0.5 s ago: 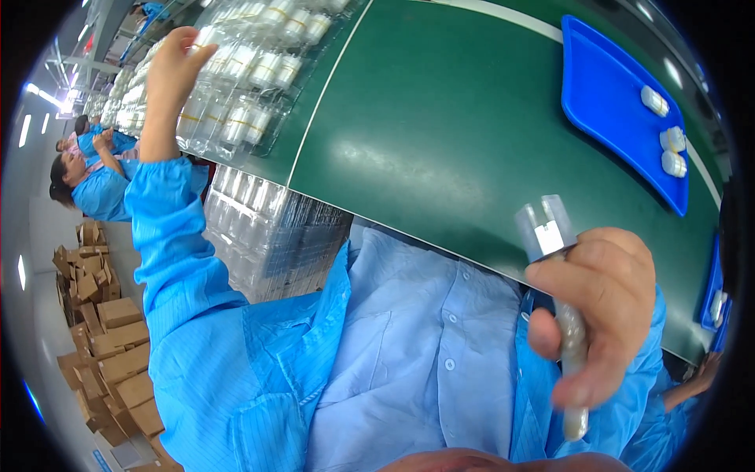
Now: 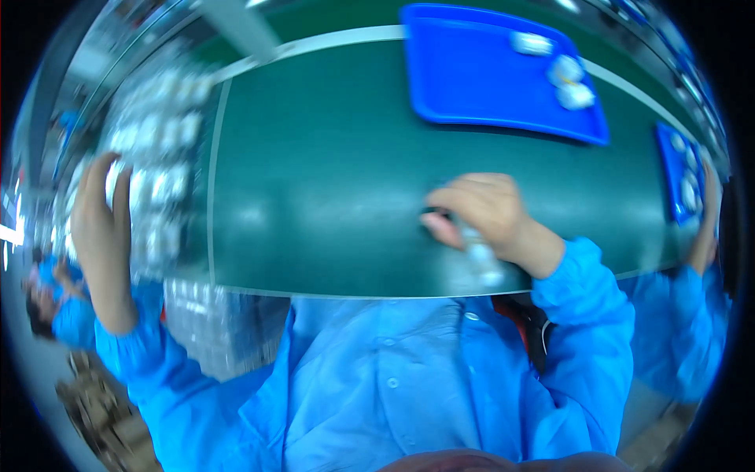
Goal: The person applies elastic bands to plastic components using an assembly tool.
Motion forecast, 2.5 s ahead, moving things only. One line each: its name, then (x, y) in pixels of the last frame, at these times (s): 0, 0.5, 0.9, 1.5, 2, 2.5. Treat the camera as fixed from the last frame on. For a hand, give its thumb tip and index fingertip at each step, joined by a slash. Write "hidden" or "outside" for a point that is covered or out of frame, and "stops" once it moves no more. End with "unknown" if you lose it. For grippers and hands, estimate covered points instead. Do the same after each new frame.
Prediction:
translucent pronged assembly tool: (470, 238) (445, 224) (486, 211) (521, 173) (492, 143) (531, 159)
banded bundle of white plastic components: (532, 44) (545, 47) (509, 33) (420, 182) stops
left hand: (119, 174)/(110, 157) (531, 48)/(533, 30) (509, 51)/(508, 20) (424, 204)/(424, 160) stops
right hand: (434, 220)/(441, 207) (435, 227)/(440, 213) (455, 200)/(477, 198) (473, 140)/(483, 183) (433, 141)/(456, 168) (498, 118)/(507, 148)

